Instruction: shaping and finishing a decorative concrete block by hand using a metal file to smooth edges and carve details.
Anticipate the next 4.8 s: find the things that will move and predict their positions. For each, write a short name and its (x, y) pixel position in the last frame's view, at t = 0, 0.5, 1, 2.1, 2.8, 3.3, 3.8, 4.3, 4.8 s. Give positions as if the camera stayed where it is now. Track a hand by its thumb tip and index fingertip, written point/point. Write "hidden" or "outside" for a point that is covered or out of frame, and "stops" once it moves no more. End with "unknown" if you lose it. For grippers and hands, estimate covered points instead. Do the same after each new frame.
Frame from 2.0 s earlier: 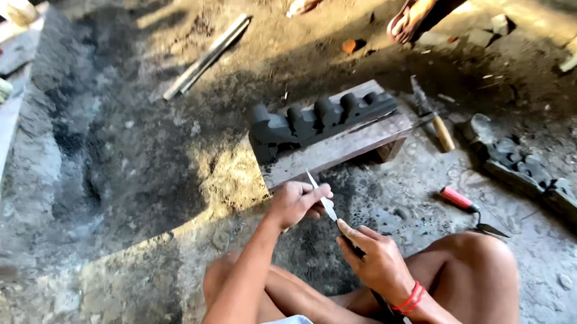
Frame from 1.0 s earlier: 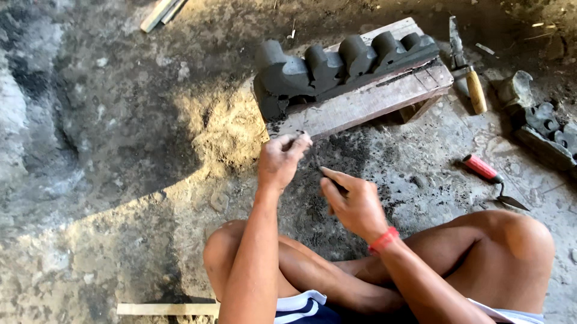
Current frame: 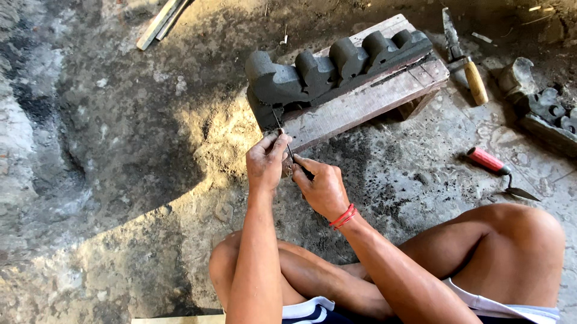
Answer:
thin metal carving file: (292, 157) (338, 180) (454, 107) (456, 79) (450, 133) (335, 190) (414, 168) (354, 192) (327, 159)
left hand: (288, 135)/(285, 133) (265, 136)/(252, 132) (273, 141)/(258, 137) (274, 144)/(258, 140) (273, 140)/(254, 135) (301, 144)/(304, 153) (331, 183)/(339, 188) (304, 161)/(306, 163) (311, 151)/(301, 140)
right hand: (297, 165)/(295, 156) (340, 188)/(337, 177) (439, 93)/(449, 97) (441, 75)/(454, 69) (455, 108)/(446, 108) (324, 196)/(328, 174) (405, 168)/(411, 162) (354, 205)/(351, 193) (330, 171)/(324, 156)

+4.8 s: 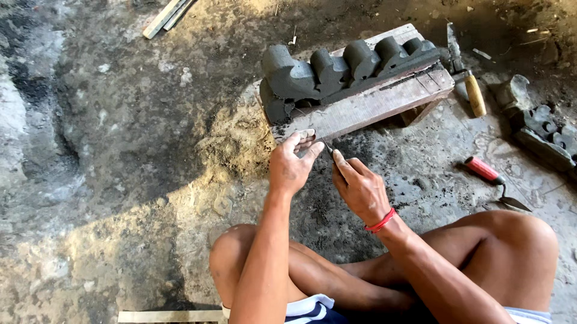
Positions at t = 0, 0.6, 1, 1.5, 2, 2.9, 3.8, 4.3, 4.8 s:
thin metal carving file: (336, 157) (330, 146) (331, 143) (337, 143) (331, 138) (341, 147) (380, 170) (522, 182) outside
small dark lump of wet concrete: hidden hidden hidden (299, 111) (295, 116) (300, 128) (297, 177) (297, 180) hidden
left hand: (322, 147)/(312, 136) (320, 139)/(312, 131) (288, 147)/(281, 135) (287, 147)/(282, 134) (288, 148)/(281, 134) (303, 142)/(289, 125) (279, 161)/(297, 163) (297, 171)/(299, 177) (416, 139)/(405, 140)
right hand: (338, 169)/(334, 154) (336, 163)/(331, 145) (336, 160)/(332, 145) (341, 158)/(338, 149) (340, 155)/(339, 151) (348, 164)/(343, 151) (384, 185)/(379, 174) (533, 206)/(526, 187) outside

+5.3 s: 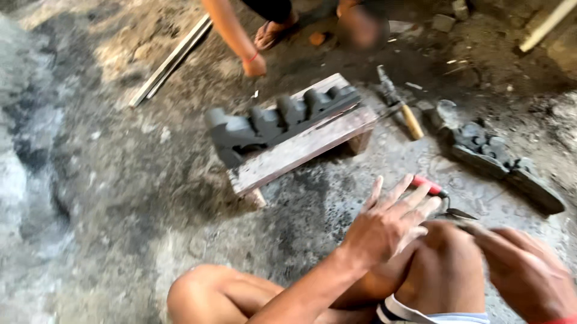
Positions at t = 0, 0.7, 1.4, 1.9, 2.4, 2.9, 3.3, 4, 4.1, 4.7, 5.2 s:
thin metal carving file: (464, 225) (321, 207) (270, 190) (269, 185) (267, 181) (267, 181) (298, 186) (287, 158) (286, 157) (286, 154) (294, 157)
left hand: (420, 227)/(435, 200) (300, 208)/(305, 209) (256, 168)/(252, 164) (255, 165)/(252, 162) (254, 164)/(252, 163) (256, 165)/(254, 164) (256, 167)/(254, 165) (259, 174)/(257, 168) stops
right hand: (488, 246)/(465, 223) (319, 203)/(315, 188) (269, 194)/(266, 186) (265, 184)/(264, 176) (264, 182)/(263, 175) (264, 184)/(265, 179) (299, 196)/(297, 189) (300, 168)/(297, 165) (301, 167)/(297, 163) (296, 164)/(295, 161) (304, 164)/(299, 162)

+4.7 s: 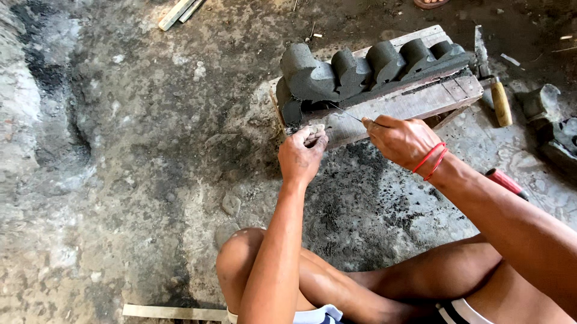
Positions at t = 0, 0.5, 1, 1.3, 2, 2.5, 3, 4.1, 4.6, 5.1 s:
thin metal carving file: (362, 121) (367, 125) (372, 125) (370, 123) (365, 169) (325, 163) (319, 150) (353, 147) (363, 126) (370, 126)
left hand: (326, 139)/(322, 130) (326, 139)/(322, 130) (326, 140)/(322, 130) (327, 139)/(322, 128) (327, 132)/(322, 128) (323, 132)/(318, 125) (320, 127)/(315, 121) (341, 135)/(334, 129) (349, 148)/(342, 130) (341, 148)/(336, 137)
right hand: (373, 135)/(371, 132) (379, 137)/(373, 133) (384, 142)/(378, 134) (381, 135)/(376, 131) (359, 174)/(354, 165) (329, 165)/(324, 154) (319, 152)/(316, 145) (360, 163)/(355, 155) (381, 141)/(372, 138) (393, 140)/(379, 136)

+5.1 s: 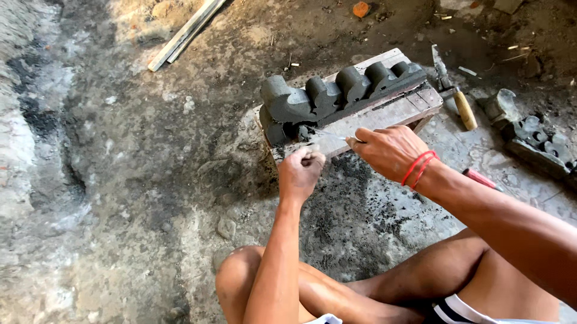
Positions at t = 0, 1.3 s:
thin metal carving file: (348, 140) (359, 150)
left hand: (324, 161)/(319, 152) (289, 179)/(311, 174)
right hand: (370, 149)/(357, 147) (369, 161)/(368, 158)

